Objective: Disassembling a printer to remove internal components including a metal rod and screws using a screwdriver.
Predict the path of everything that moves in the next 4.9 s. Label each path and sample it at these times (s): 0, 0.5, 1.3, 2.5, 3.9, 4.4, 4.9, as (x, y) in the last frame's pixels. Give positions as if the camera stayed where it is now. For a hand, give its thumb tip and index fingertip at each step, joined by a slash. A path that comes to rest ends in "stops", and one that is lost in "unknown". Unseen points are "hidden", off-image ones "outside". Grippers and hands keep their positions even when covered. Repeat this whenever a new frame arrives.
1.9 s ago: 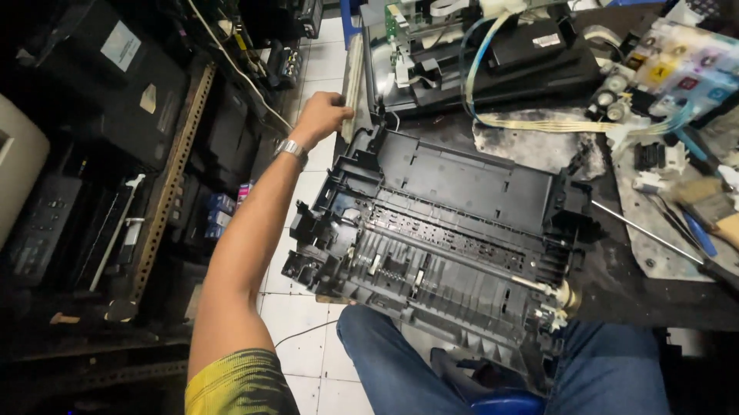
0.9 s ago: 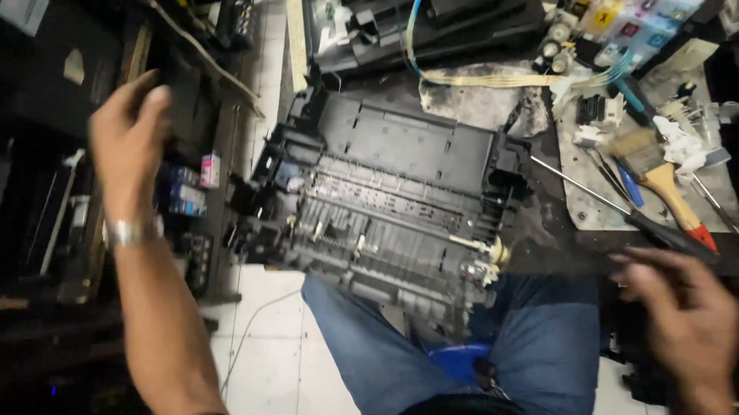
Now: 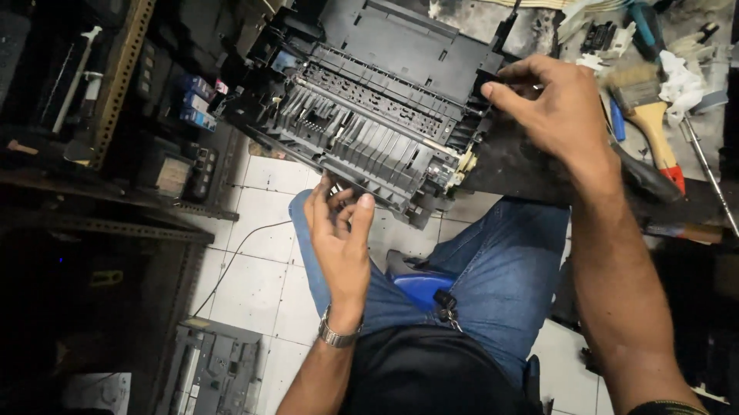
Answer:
long black-handled screwdriver: (629, 165) (629, 165) (628, 124) (584, 255) (557, 233) (553, 233) (559, 242)
left hand: (367, 201)/(331, 177) (383, 226)/(373, 216) (464, 255)/(457, 253) (440, 266)/(450, 239) (430, 221)/(442, 149) stops
right hand: (493, 89)/(504, 76) (710, 179)/(699, 188) (656, 182)/(686, 165) (667, 284)/(671, 280) (622, 256)/(634, 250) (606, 261)/(627, 250) (606, 287)/(634, 281)

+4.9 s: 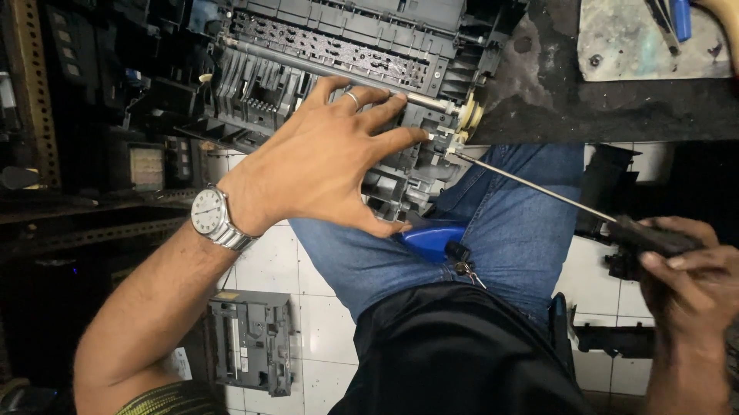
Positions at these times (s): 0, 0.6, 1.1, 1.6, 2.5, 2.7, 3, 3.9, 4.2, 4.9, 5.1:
long black-handled screwdriver: (589, 210) (592, 212) (586, 219) (594, 220) (578, 219) (573, 219) (576, 214) stops
left hand: (406, 230)/(418, 129) (411, 228)/(406, 136) (411, 233)/(402, 157) (412, 235)/(406, 157) (412, 230)/(398, 154) (413, 231)/(397, 152) (416, 246)/(408, 137) (526, 249)/(529, 236) (560, 195)/(567, 187) (551, 193)/(561, 188) (545, 192)/(559, 181)
right hand: (651, 262)/(691, 257) (672, 257)/(687, 235) (648, 270)/(636, 237) (635, 268)/(663, 240) (608, 259)/(630, 247) (607, 253)/(608, 230) (593, 255)/(622, 225) (604, 232)/(604, 214) (596, 228)/(615, 222) (590, 232)/(605, 217) (589, 233)/(604, 215)

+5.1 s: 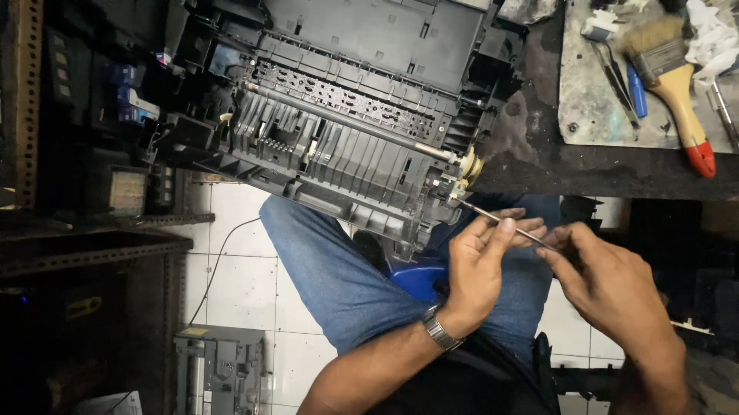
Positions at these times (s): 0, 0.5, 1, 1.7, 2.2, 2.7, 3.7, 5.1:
long black-handled screwdriver: (537, 240) (536, 244) (546, 247) (664, 227) (717, 235) (637, 237) (550, 92) (530, 116)
left hand: (510, 223)/(521, 214) (501, 227)/(516, 203) (503, 225)/(509, 202) (615, 118)/(613, 103) (669, 1)/outside (642, 179)/(651, 142) (436, 259)/(437, 244) (433, 231)/(416, 177)
right hand: (547, 260)/(558, 244) (545, 264)/(554, 254) (561, 271)/(570, 269) (666, 256)/(681, 251) (717, 263)/(736, 256) (640, 269)/(642, 257) (570, 136)/(566, 105) (421, 192)/(428, 185)

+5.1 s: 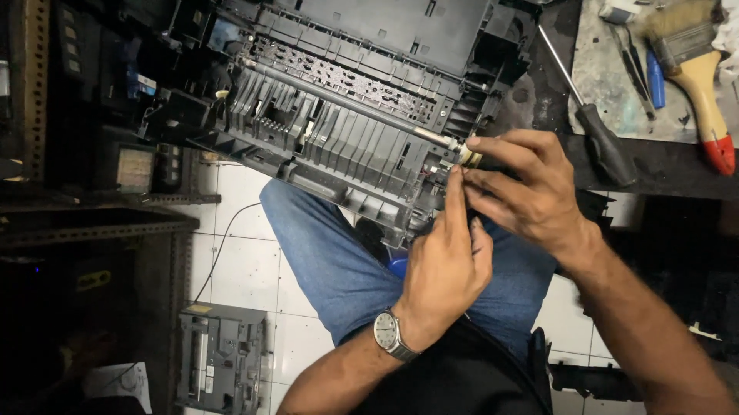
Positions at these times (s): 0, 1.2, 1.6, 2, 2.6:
left hand: (474, 227)/(459, 168) (470, 222)/(462, 168) (453, 267)/(458, 249) (375, 251)/(381, 240) (274, 281)/(278, 269)
right hand: (462, 184)/(469, 176) (473, 171)/(475, 170) (595, 230)/(594, 225) (569, 256)/(564, 252) (551, 264)/(548, 259)

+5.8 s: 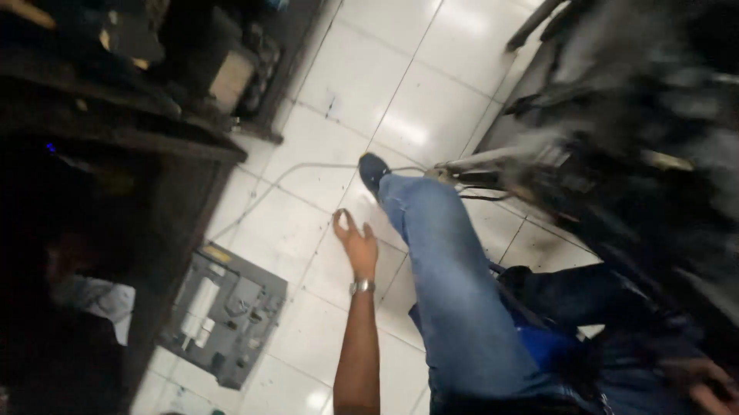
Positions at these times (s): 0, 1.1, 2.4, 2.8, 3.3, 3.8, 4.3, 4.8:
left hand: (368, 228)/(347, 211) outside outside outside outside outside outside outside

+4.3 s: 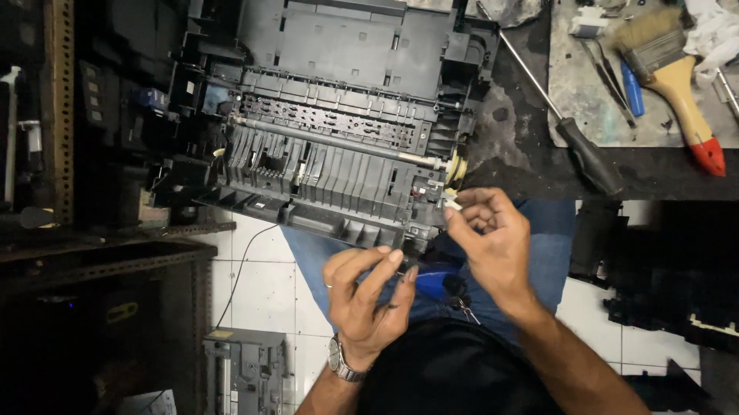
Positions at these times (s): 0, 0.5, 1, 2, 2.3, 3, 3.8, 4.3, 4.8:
small cream plastic gear part: (451, 201) (451, 199) (476, 197) (526, 132) (539, 135) (525, 140) (521, 146) (529, 145) (527, 144)
left hand: (410, 269)/(398, 255) (408, 267)/(396, 254) (391, 296)/(371, 265) (510, 137)/(530, 107) (518, 127)/(552, 103) (516, 134)/(545, 107) (513, 147)/(580, 65) (520, 147)/(559, 75) (515, 151)/(552, 111)
right hand: (449, 216)/(459, 199) (457, 211)/(460, 205) (491, 208)/(486, 198) (543, 151)/(540, 135) (545, 155)/(524, 135) (533, 165)/(505, 136) (524, 174)/(501, 156) (528, 171)/(506, 153) (537, 168)/(502, 150)

